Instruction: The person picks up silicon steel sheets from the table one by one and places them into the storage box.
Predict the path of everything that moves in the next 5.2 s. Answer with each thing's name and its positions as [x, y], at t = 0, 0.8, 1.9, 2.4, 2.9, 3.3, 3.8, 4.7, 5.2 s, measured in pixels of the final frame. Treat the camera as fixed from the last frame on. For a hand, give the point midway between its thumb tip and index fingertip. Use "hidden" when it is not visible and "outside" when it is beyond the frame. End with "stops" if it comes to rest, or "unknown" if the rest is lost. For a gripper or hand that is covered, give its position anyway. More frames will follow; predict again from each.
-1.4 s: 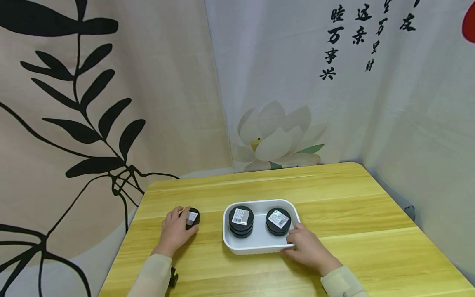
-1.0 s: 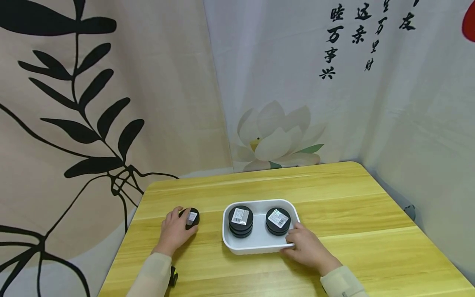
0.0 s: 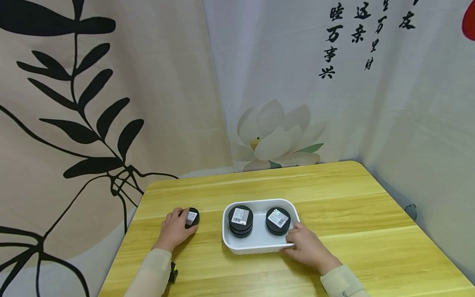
black round silicon steel sheet with white label: [191, 217] [190, 216] [191, 216] [191, 216] [191, 216] [192, 216] [194, 215] [201, 215] [203, 214]
left hand: [189, 217] [188, 216] [188, 216] [187, 216] [188, 216] [189, 215] [191, 214] [198, 213] [201, 213]

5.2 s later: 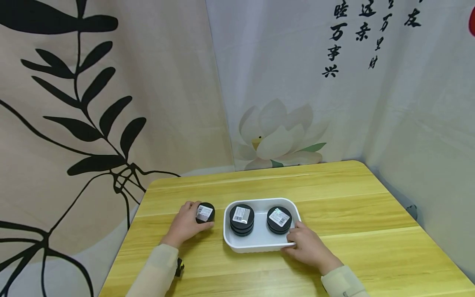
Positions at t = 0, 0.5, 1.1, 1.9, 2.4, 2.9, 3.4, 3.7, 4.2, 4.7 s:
black round silicon steel sheet with white label: [205, 213] [210, 212] [214, 211] [218, 210] [223, 210] [228, 210] [231, 210] [234, 210] [238, 210] [243, 209]
left hand: [202, 211] [207, 211] [211, 209] [215, 209] [221, 209] [226, 208] [230, 209] [232, 209] [236, 209] [242, 208]

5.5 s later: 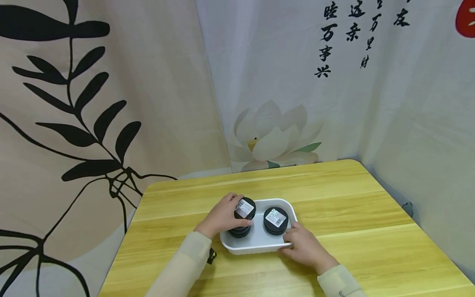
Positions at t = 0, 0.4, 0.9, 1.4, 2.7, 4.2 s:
black round silicon steel sheet with white label: [245, 209] [247, 209] [252, 208] [256, 210] [268, 210] [279, 215]
left hand: [243, 208] [246, 208] [251, 208] [255, 210] [267, 211] [279, 215]

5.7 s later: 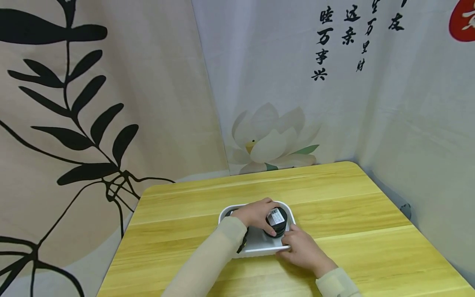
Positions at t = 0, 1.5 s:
left hand: [275, 219] [252, 223]

